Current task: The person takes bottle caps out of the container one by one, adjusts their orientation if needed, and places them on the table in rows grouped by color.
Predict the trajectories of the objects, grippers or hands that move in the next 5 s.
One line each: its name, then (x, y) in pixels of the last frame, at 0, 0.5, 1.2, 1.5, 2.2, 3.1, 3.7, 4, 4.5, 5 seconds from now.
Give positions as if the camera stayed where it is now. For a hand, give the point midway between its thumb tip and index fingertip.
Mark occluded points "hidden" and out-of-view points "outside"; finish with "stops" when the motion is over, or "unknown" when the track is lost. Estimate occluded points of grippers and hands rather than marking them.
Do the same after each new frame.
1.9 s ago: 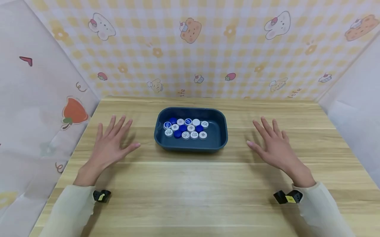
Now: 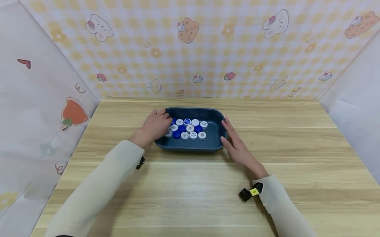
white bottle cap with blue top: hidden hidden (169, 126) (168, 128) (169, 128) (147, 117) (145, 137) (150, 154) (168, 167) (174, 167)
left hand: (167, 124) (168, 123) (168, 124) (167, 129) (168, 128) (145, 117) (142, 138) (148, 155) (167, 169) (173, 170)

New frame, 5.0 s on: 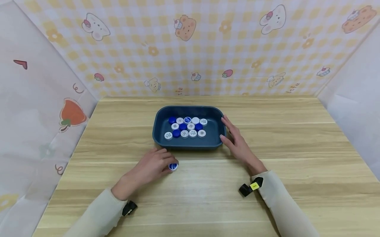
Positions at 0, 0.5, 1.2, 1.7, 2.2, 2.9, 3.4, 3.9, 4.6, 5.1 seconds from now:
white bottle cap with printed text: (168, 135) (168, 135) (168, 135) (168, 135) (169, 136) (169, 136) (170, 135) (169, 130) (177, 137) (182, 149)
left hand: (173, 168) (174, 167) (174, 131) (170, 134) (168, 135) (168, 136) (169, 135) (167, 132) (175, 139) (181, 151)

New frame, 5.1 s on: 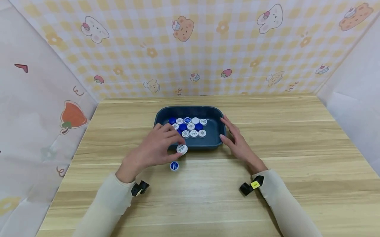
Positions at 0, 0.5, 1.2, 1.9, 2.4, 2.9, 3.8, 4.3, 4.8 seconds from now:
white bottle cap with printed text: (182, 149) (184, 159) (185, 170) stops
left hand: (181, 150) (184, 161) (184, 170) (183, 170) (181, 137) (176, 122) (172, 121) stops

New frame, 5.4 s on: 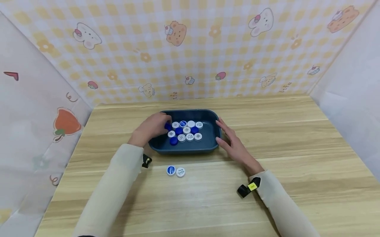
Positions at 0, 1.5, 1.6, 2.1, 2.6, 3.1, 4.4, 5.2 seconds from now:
blue bottle cap: (168, 126) (183, 157) (180, 162) (172, 186) (168, 194) stops
left hand: (168, 127) (183, 161) (180, 166) (172, 189) (168, 198) (169, 200) (172, 131) (172, 134)

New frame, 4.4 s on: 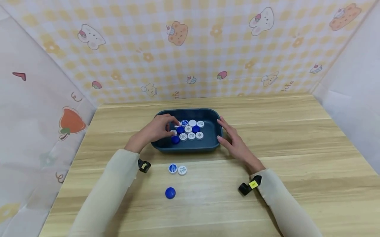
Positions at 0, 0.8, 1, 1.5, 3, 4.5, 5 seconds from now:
white bottle cap with small square mark: (173, 132) (173, 133) (174, 133) (175, 133) (189, 140) (195, 173) (193, 172)
left hand: (174, 130) (174, 133) (174, 133) (175, 133) (188, 141) (196, 177) (194, 175)

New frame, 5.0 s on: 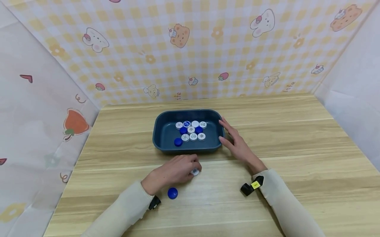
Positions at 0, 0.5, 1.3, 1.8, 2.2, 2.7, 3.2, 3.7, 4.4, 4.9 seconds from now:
blue bottle cap: (178, 142) (178, 142) (178, 142) (178, 142) (179, 142) (179, 140) (180, 136) (177, 136) (168, 154) (183, 186)
left hand: (196, 175) (196, 175) (185, 138) (179, 141) (179, 141) (180, 139) (181, 136) (177, 137) (169, 159) (184, 188)

